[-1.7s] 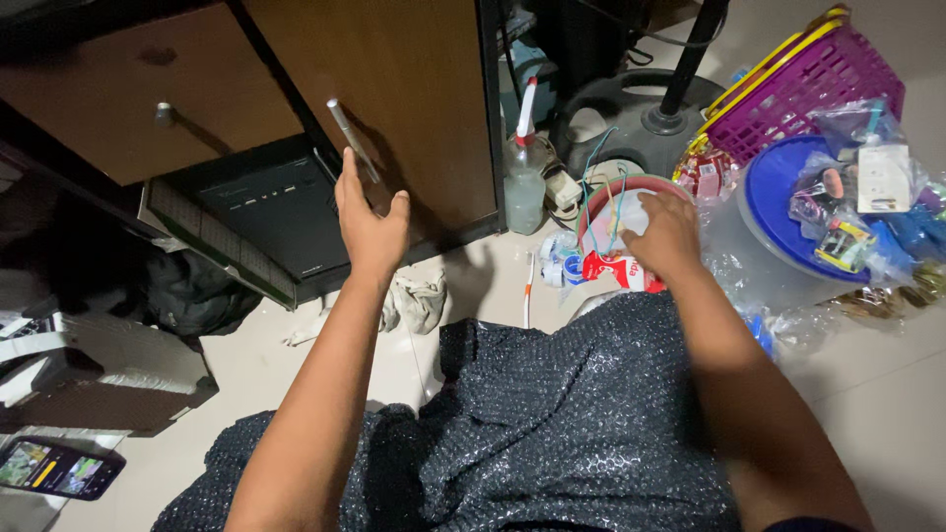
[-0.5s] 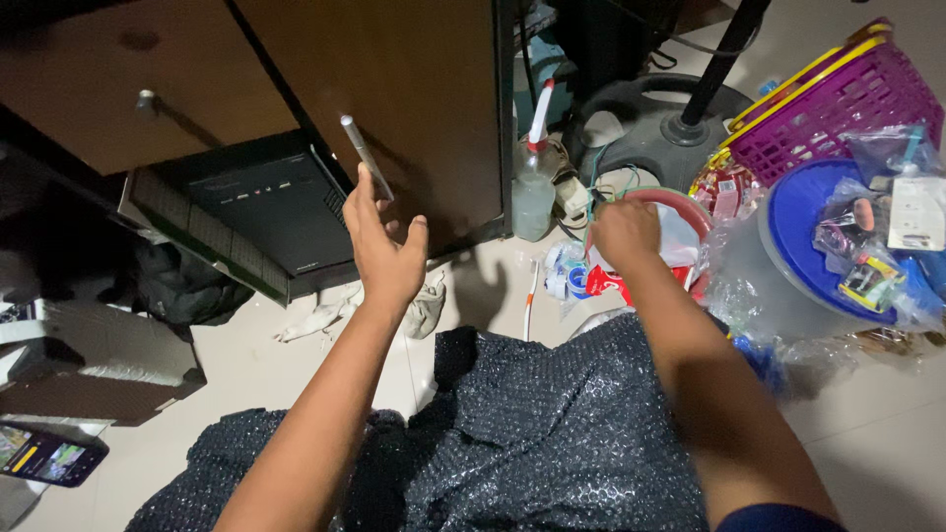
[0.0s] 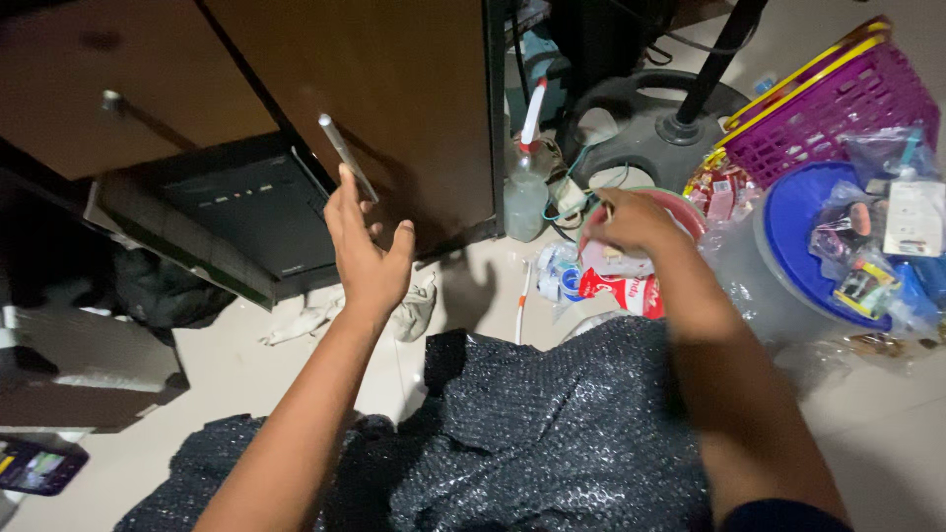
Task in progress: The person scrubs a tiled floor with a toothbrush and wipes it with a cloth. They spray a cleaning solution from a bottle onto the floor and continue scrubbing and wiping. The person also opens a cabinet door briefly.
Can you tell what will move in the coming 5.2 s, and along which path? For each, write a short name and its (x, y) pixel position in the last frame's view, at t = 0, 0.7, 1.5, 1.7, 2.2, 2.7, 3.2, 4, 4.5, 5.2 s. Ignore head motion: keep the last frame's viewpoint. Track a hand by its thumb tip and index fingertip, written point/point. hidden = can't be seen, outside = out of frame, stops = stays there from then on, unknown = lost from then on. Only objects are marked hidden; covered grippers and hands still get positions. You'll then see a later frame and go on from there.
brown cabinet door: (387, 118) (387, 118) (387, 118) (387, 118) (387, 118) (378, 120) (396, 128) stops
clear bag of small blue and white jars: (559, 275) (559, 275) (559, 275) (554, 275) (544, 272) (567, 207) (811, 178) (789, 220) stops
red and white SGM plastic bag: (627, 278) (627, 278) (627, 278) (627, 278) (627, 278) (627, 278) (627, 278) (627, 278) (623, 257) (637, 256)
left hand: (404, 227)/(341, 164) (397, 224)/(333, 164) (399, 227)/(336, 165) (401, 227)/(336, 167) (400, 232)/(333, 171) (408, 238)/(339, 174) (428, 251)/(360, 187) (452, 267)/(386, 202) (544, 325)/(523, 284) (597, 292)/(576, 269)
right hand: (591, 237)/(601, 188) (587, 253)/(594, 219) (568, 234)/(558, 221) (561, 256)/(553, 243) (553, 240)/(551, 233) (622, 135)/(621, 133) (934, 101)/(919, 101) (655, 255)/(670, 212) (646, 259)/(665, 212) (654, 225)/(678, 202)

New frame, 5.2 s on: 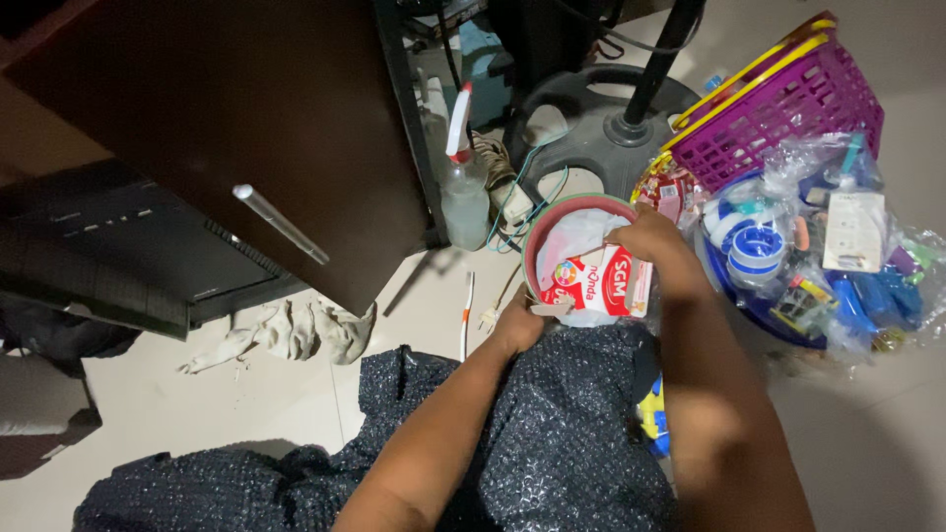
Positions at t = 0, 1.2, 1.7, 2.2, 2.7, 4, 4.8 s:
stacked red and green basins: (585, 257) (547, 279) (533, 296) (542, 291) (536, 276) (543, 276) (534, 280)
red and white SGM plastic bag: (594, 270) (562, 285) (528, 319) (530, 323) (544, 285) (555, 274) (556, 260)
small red and white packet: (550, 309) (498, 337) (501, 333) (515, 312) (530, 300) (528, 284) (525, 263)
left hand: (553, 312)/(532, 286) (470, 322)/(474, 287) (474, 319)/(474, 284) (509, 317)/(515, 315) (504, 303)/(491, 305) (514, 305)/(501, 302) (518, 299)/(516, 307)
right hand: (610, 239)/(634, 212) (568, 245)/(580, 211) (533, 313)/(535, 263) (513, 382)/(494, 321) (547, 312)/(549, 302) (523, 298)/(527, 273) (530, 271)/(532, 249)

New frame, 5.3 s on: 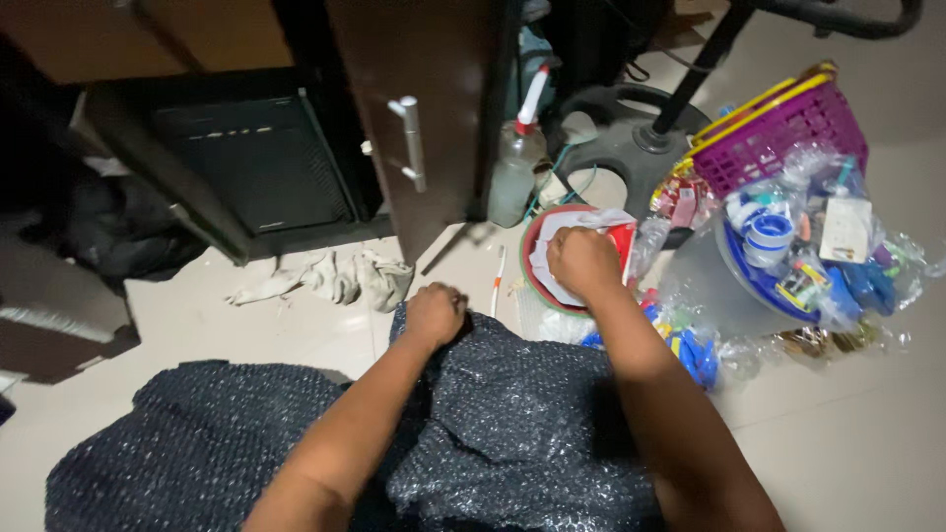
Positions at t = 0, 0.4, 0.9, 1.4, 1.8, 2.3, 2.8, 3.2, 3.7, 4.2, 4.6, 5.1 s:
brown cabinet door: (423, 118) (423, 118) (423, 118) (423, 118) (423, 118) (417, 130) (434, 89) (441, 108) stops
off-white wiping cloth: (383, 279) (383, 279) (383, 279) (383, 279) (383, 279) (383, 279) (383, 279) (375, 277) (395, 272) (398, 263) (312, 274) (290, 284)
twisted white rag: (307, 278) (307, 278) (307, 278) (307, 278) (307, 278) (307, 278) (307, 278) (307, 278) (290, 268) (208, 289) (200, 298) (194, 302)
left hand: (464, 305)/(461, 299) (447, 362)/(449, 364) (453, 371)/(447, 384) (500, 423)/(487, 430) (456, 406)/(451, 391) (346, 308)/(346, 291) (329, 336)/(314, 319) (328, 330)/(318, 307) (296, 301)/(278, 281) (183, 305)/(148, 294) (184, 300)/(149, 287) (186, 297)/(150, 290)
right hand: (554, 243)/(559, 245) (486, 302)/(484, 287) (460, 373)/(467, 373) (501, 415)/(512, 410) (487, 406)/(490, 401) (396, 217)/(416, 189) (347, 122)/(361, 123) (343, 246)/(342, 246) (327, 286)/(306, 274) (380, 288)/(372, 267) (280, 277)/(279, 267) (248, 328)/(250, 300)

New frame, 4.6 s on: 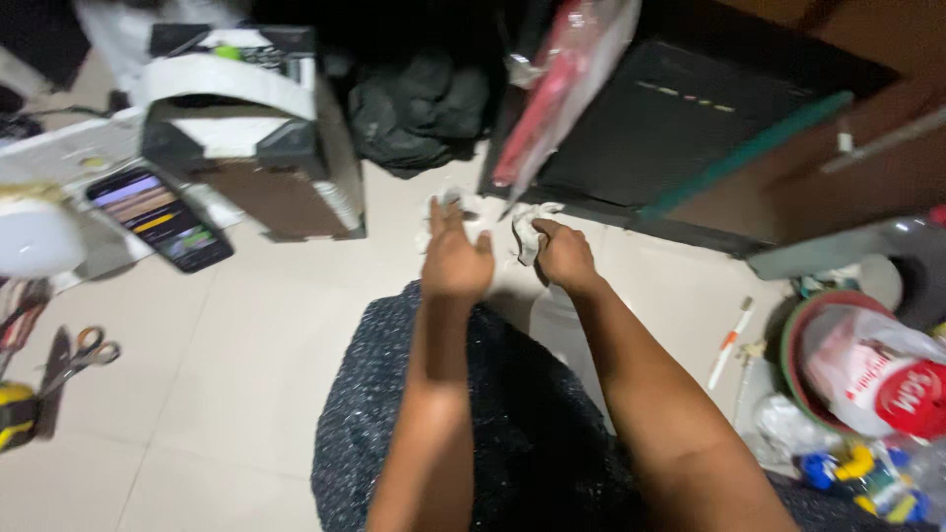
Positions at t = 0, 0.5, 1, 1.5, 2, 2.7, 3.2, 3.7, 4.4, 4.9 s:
off-white wiping cloth: (532, 232) (511, 232) (580, 239) (536, 284) (609, 287) (945, 358) (932, 360) outside (834, 337) (697, 295)
twisted white rag: (448, 216) (438, 216) (448, 219) (447, 226) (447, 234) (455, 233) (455, 230) (459, 231) (478, 215) (476, 221)
left hand: (486, 234)/(450, 200) (490, 233)/(446, 202) (504, 234)/(460, 204) (508, 244)/(461, 213) (517, 243)/(467, 208) (527, 266)/(489, 232) (524, 270)/(483, 237) (527, 270)/(488, 236) (471, 219)/(465, 204) (474, 224)/(463, 199)
right hand: (541, 236)/(536, 223) (491, 273)/(499, 244) (578, 266)/(581, 259) (502, 314)/(511, 283) (632, 310)/(624, 302) outside outside outside outside (656, 329)/(688, 309)

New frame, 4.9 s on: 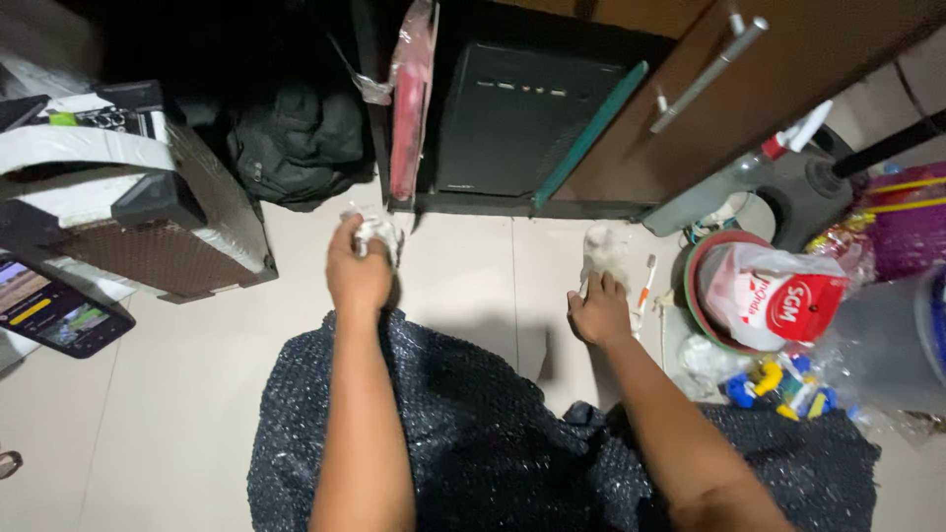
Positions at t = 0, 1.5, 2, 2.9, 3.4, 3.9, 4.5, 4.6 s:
off-white wiping cloth: (605, 256) (467, 233) (404, 235) (560, 265) (611, 288) (567, 313) stops
twisted white rag: (375, 233) (340, 220) (336, 223) (412, 263) stops
left hand: (372, 237)/(356, 215) (322, 230)/(290, 224) (314, 232)/(284, 225) (553, 342)/(547, 304) (547, 351)/(534, 313) (544, 337)/(532, 294) (544, 333)/(523, 290) (543, 332)/(523, 291)
right hand: (571, 294)/(595, 269) (443, 248)/(456, 222) (381, 269)/(377, 246) (556, 298)/(559, 259) (618, 284)/(612, 270) (572, 314)/(570, 304) (585, 313)/(581, 290) (569, 319)/(564, 298)

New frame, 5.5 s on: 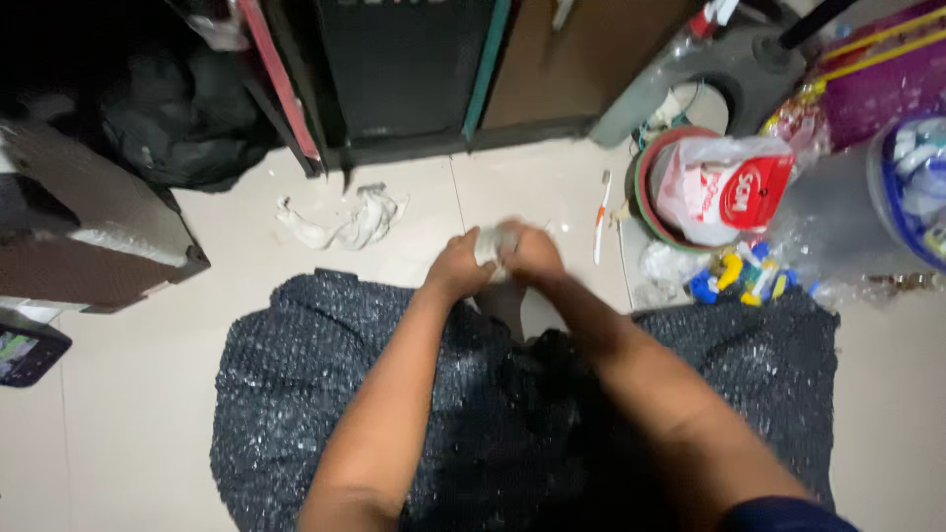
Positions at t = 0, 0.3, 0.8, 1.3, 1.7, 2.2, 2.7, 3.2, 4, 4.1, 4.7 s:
off-white wiping cloth: (492, 247) (524, 211) (503, 254) (483, 256) (485, 258) (569, 232) (732, 158) (751, 152) (606, 206) (574, 219) (569, 157)
white and orange toothbrush: (600, 217) (600, 217) (600, 217) (600, 217) (600, 217) (600, 217) (600, 217) (600, 217) (542, 197) (522, 209) (517, 219)
left hand: (495, 262)/(475, 224) (491, 259)/(468, 222) (469, 266)/(466, 231) (484, 278)/(471, 244) (482, 265)/(481, 251) (566, 289)/(558, 222) (540, 321)/(545, 262) (539, 303)/(539, 264) (532, 233)/(518, 236) (512, 247)/(501, 245) (517, 242)/(489, 208)
right hand: (500, 244)/(500, 225) (522, 270)/(497, 228) (519, 240)/(512, 212) (484, 252)/(477, 243) (494, 264)/(483, 238) (596, 212)/(603, 192) (761, 158)/(767, 134) (794, 144)/(790, 124) (625, 216)/(620, 195) (582, 247)/(580, 223) (556, 175)/(574, 146)

